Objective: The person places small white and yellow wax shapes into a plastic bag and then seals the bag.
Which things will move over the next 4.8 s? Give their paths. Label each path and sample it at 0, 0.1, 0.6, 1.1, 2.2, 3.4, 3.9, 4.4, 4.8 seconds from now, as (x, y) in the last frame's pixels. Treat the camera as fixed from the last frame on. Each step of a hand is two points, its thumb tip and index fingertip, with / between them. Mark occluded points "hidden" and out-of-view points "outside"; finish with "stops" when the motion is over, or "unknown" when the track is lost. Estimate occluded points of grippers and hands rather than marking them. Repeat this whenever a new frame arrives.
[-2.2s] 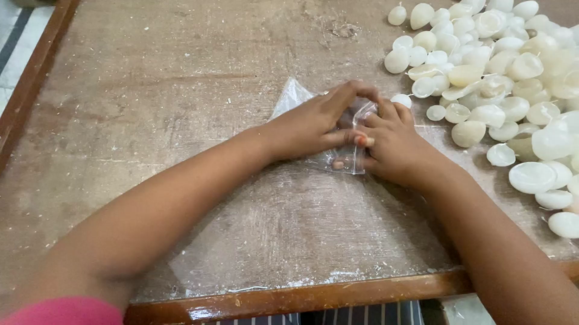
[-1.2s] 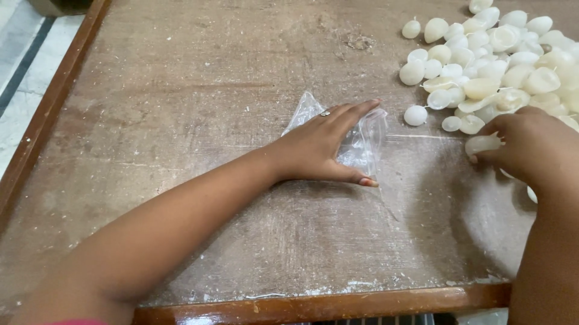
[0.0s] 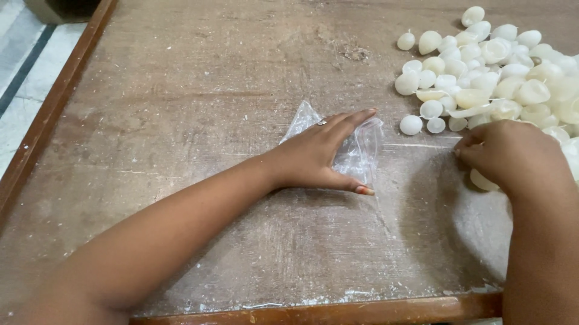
small round white wax shape: (411, 125) (411, 125) (377, 143) hidden hidden hidden hidden hidden hidden
small white wax cup: (432, 109) (432, 109) (432, 109) (432, 109) (373, 156) hidden hidden hidden hidden
white wax dome: (445, 82) (445, 82) (445, 82) (445, 82) (445, 82) hidden (435, 64) (352, 157) (343, 155)
right hand: (464, 156)/(471, 151) (459, 127)/(472, 125) (384, 158)/(386, 133) (373, 180)/(361, 157) (379, 173)/(379, 148) (429, 76)/(406, 58) (427, 79)/(437, 52) (371, 167)/(364, 144) (369, 182)/(373, 162)

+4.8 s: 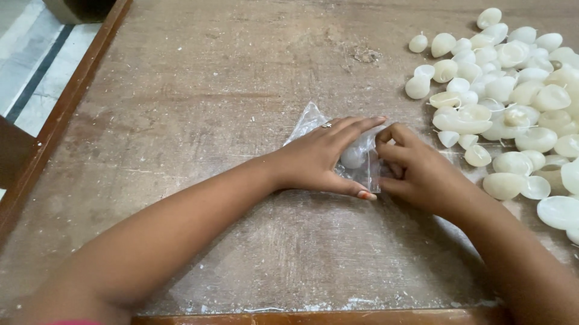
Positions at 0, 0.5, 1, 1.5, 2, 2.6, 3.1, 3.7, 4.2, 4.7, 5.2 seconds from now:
clear zip bag with loose strip: (346, 151) (347, 152) (333, 128) (341, 154) (349, 158) (352, 144) (354, 142) (346, 143) (347, 150) (344, 150) (343, 163)
small round white wax shape: hidden hidden hidden (311, 189) (322, 182) (327, 172) (329, 170) (327, 172) (326, 174) stops
white wax dome: (353, 157) (340, 167) (344, 176) (350, 192) (345, 179) (349, 172) (351, 172) (348, 172) (349, 175) (350, 174) (347, 179)
left hand: (366, 206)/(381, 118) (366, 207)/(387, 121) (360, 178)/(367, 168) (330, 115)/(327, 111) (318, 132)/(317, 129) (315, 112)/(308, 118) (322, 110)/(310, 119) (315, 112)/(306, 125) (325, 125)/(317, 129) (321, 125)/(304, 133) (329, 144)/(323, 144)
right hand: (376, 186)/(382, 166) (384, 175)/(380, 159) (398, 150)/(386, 141) (422, 158)/(424, 149) (428, 142)/(430, 135) (428, 129)/(428, 123) (420, 127)/(423, 122) (401, 112)/(399, 116) (393, 131)/(394, 136) (383, 137)/(385, 134) (374, 148)/(377, 144)

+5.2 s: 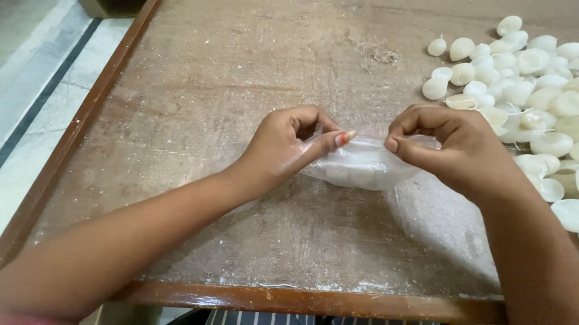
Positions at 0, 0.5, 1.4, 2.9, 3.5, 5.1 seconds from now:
clear zip bag with loose strip: (357, 162) (357, 164) (353, 170) (355, 164) (359, 154) (205, 167)
small round white wax shape: (337, 173) hidden hidden hidden (332, 174) (189, 215)
white wax dome: (363, 175) hidden hidden hidden (353, 171) (212, 200)
left hand: (345, 142)/(338, 143) (346, 145)/(344, 142) (349, 159)/(344, 152) (344, 152)/(333, 152) (334, 132)/(323, 134) (176, 154)/(169, 141)
right hand: (388, 148)/(391, 146) (385, 159)/(387, 152) (367, 162)/(369, 156) (385, 152)/(389, 146) (405, 142)/(410, 139) (412, 125)/(402, 120)

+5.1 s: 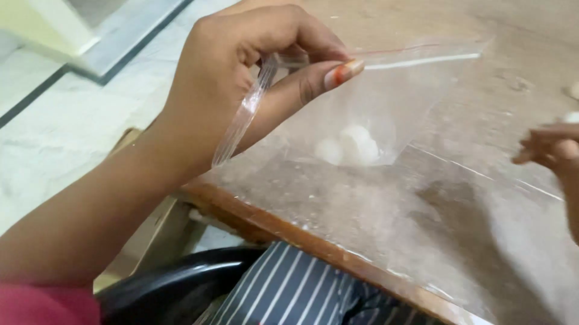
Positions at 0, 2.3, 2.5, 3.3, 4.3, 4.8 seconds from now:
clear zip bag: hidden hidden hidden outside (486, 184) (469, 156)
right hand: (575, 146)/(559, 137) outside outside outside (505, 174)/(521, 170) (486, 201)/(516, 143)

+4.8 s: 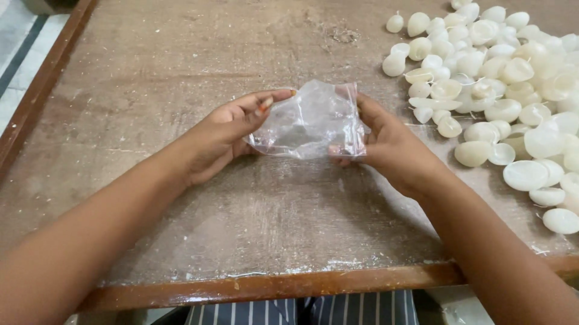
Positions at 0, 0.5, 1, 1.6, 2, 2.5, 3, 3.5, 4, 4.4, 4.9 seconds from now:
clear zip bag: (309, 122) (301, 125) (303, 140) stops
pale yellow wax cup: (450, 127) (450, 127) (450, 127) (426, 130) (382, 150) hidden hidden hidden hidden hidden hidden
off-white wax dome: (419, 90) (419, 90) (419, 90) (419, 90) (419, 90) (419, 90) (403, 90) (388, 91) hidden hidden hidden
left hand: (270, 116)/(289, 96) (281, 146)/(274, 84) (323, 185)/(324, 95) (325, 177)/(321, 95) (323, 183)/(324, 97) (319, 189)/(325, 103) (321, 184)/(326, 104) (321, 184)/(326, 105) (322, 185)/(327, 102) (323, 183)/(328, 102) (324, 180)/(330, 104)
right hand: (336, 149)/(337, 99) (335, 158)/(336, 87) (321, 165)/(324, 119) (429, 129)/(436, 120) (390, 155)/(382, 137) (329, 165)/(335, 139) (371, 110)/(367, 105) (388, 105)/(396, 84) (332, 153)/(329, 135) (332, 156)/(327, 132) (379, 110)/(377, 103)

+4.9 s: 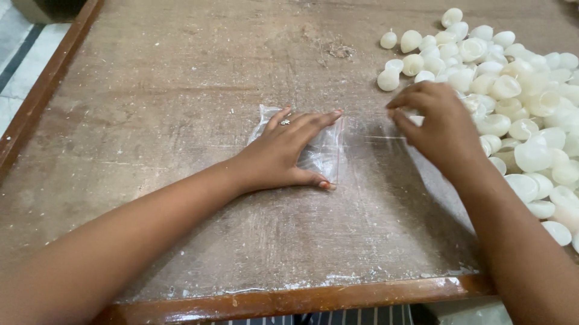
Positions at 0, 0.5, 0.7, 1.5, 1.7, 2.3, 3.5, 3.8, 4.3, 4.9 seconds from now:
clear zip bag: (309, 147) (311, 147) (309, 148) (299, 155) (297, 155) (288, 140) (303, 137) (298, 137) (292, 138) (289, 140)
pale yellow wax cup: hidden hidden hidden (287, 147) (285, 147) hidden (288, 173) (287, 173) (279, 175) (276, 177)
off-white wax dome: hidden hidden hidden (308, 138) (308, 138) hidden (316, 168) (315, 165) (307, 167) (305, 168)
small white wax dome: (441, 84) (445, 80) (447, 78) (320, 170) (304, 170) hidden (268, 170) (267, 171) (259, 173) (257, 174)
left hand: (332, 193)/(339, 113) (332, 193)/(339, 110) (332, 194)/(340, 110) (269, 97)/(304, 79) (272, 99)/(306, 81) (337, 206)/(336, 157) (259, 104)/(253, 116) (259, 103)/(253, 114) (252, 106)/(253, 107) (251, 109)/(239, 117)
right hand: (392, 119)/(390, 111) (430, 98)/(429, 84) (440, 88)/(441, 74) (337, 162)/(340, 157) (323, 167)/(325, 154) (363, 141)/(342, 136) (363, 119)/(359, 82) (359, 111)/(360, 113) (350, 112)/(355, 108) (344, 116)/(349, 110)

